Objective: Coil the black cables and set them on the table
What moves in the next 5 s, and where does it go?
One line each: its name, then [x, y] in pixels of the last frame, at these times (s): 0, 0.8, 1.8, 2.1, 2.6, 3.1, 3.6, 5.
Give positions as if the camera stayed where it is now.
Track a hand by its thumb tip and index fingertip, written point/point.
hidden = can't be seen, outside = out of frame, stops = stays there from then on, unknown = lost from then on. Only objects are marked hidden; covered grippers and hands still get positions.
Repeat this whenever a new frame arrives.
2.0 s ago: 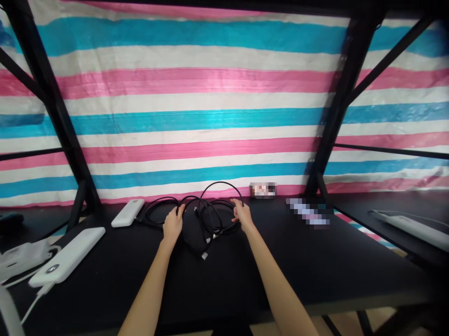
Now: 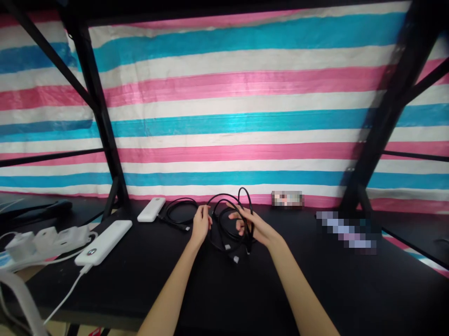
black cable: [229, 222] [230, 222] [231, 242] [229, 249] [228, 245] [225, 217] [232, 201] [235, 211]
left hand: [208, 205]/[211, 208] [216, 207]/[219, 207] [224, 218]/[222, 214] [222, 222]/[220, 220] [218, 213]/[215, 217] [212, 207]/[208, 213] [242, 226]/[244, 225] [209, 206]/[222, 212]
right hand: [239, 209]/[230, 206] [250, 209]/[238, 203] [238, 219]/[235, 213] [233, 221]/[232, 219] [231, 218]/[237, 225] [244, 201]/[243, 211] [257, 197]/[251, 204] [253, 206]/[252, 208]

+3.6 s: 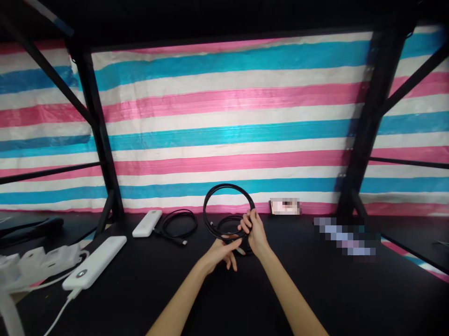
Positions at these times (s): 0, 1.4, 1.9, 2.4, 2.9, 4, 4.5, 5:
black cable: [229, 212] [232, 222] [224, 235] [226, 238] [228, 245] [228, 250] [227, 243] [217, 231]
left hand: [240, 237]/[242, 236] [206, 218]/[219, 223] [209, 219]/[209, 224] [209, 223]/[206, 216] [212, 222]/[210, 234] unknown
right hand: [253, 207]/[248, 215] [250, 216]/[250, 218] [239, 217]/[236, 218] [238, 218]/[240, 211] [238, 220]/[237, 215] [237, 222]/[232, 216] [234, 223]/[234, 221] [232, 227]/[230, 227]

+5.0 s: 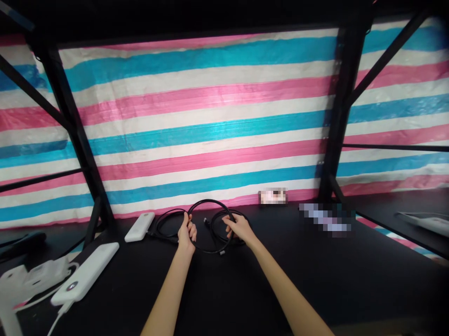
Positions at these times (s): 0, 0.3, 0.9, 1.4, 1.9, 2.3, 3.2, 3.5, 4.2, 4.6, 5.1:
black cable: [210, 226] [213, 224] [221, 208] [221, 213] [230, 217] [231, 222] [225, 224] [222, 223] stops
left hand: [187, 210]/[193, 216] [191, 210]/[196, 216] [216, 220]/[213, 222] [216, 218]/[210, 218] [219, 222]/[219, 229] [221, 228]/[219, 243] [214, 228]/[213, 240] [213, 228]/[213, 237] [187, 232]/[185, 227] [194, 229]/[192, 230] [182, 217]/[182, 215]
right hand: [225, 220]/[223, 221] [228, 215]/[224, 216] [236, 207]/[232, 208] [236, 214]/[232, 213] [245, 218]/[243, 222] [247, 221]/[248, 219] [238, 221]/[243, 218] [237, 224]/[241, 214] [239, 219]/[239, 213] [239, 219]/[237, 213] [236, 216]/[233, 212]

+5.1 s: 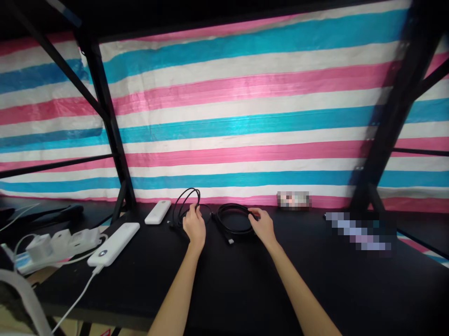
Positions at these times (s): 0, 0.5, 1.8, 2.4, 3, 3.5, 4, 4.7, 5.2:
black cable: [186, 210] [196, 208] [223, 220] [224, 221] [221, 210] [226, 215] [232, 223] [226, 243] [225, 216]
left hand: [197, 208]/[197, 206] [206, 207]/[205, 206] [209, 207]/[209, 207] [203, 205]/[201, 202] [182, 203]/[185, 204] [215, 214]/[211, 203] [229, 223]/[236, 218] [224, 219]/[225, 212] [187, 196]/[191, 201]
right hand: [251, 215]/[249, 210] [247, 215]/[243, 214] [244, 207]/[238, 211] [247, 204]/[245, 208] [265, 198]/[260, 195] [250, 206]/[249, 202] [242, 210]/[242, 202] [233, 213]/[225, 210] [270, 203]/[258, 194]

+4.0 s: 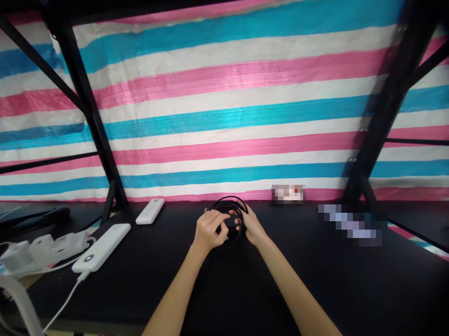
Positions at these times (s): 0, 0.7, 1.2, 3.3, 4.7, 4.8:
black cable: [226, 220] [220, 241] [218, 214] [234, 242] [218, 232] [215, 235]
left hand: [223, 220]/[230, 215] [218, 216]/[219, 208] [178, 194]/[183, 199] [179, 224]/[183, 234] [204, 212]/[201, 224] [206, 219]/[203, 229]
right hand: [236, 206]/[237, 198] [227, 209]/[219, 207] [264, 198]/[252, 189] unknown

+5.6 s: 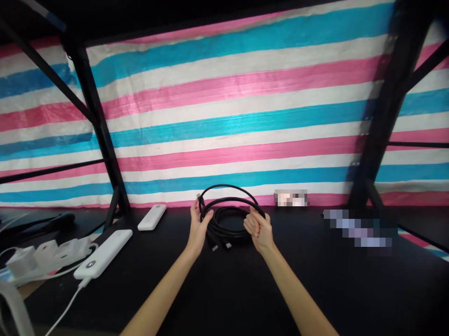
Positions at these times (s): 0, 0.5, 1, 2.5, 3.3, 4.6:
black cable: [229, 207] [232, 206] [225, 212] [227, 249] [229, 250] [229, 258]
right hand: [249, 208]/[258, 229] [247, 208]/[261, 231] [240, 208]/[246, 218] [229, 223]/[226, 212] [228, 222]/[229, 219] [233, 233]/[229, 228]

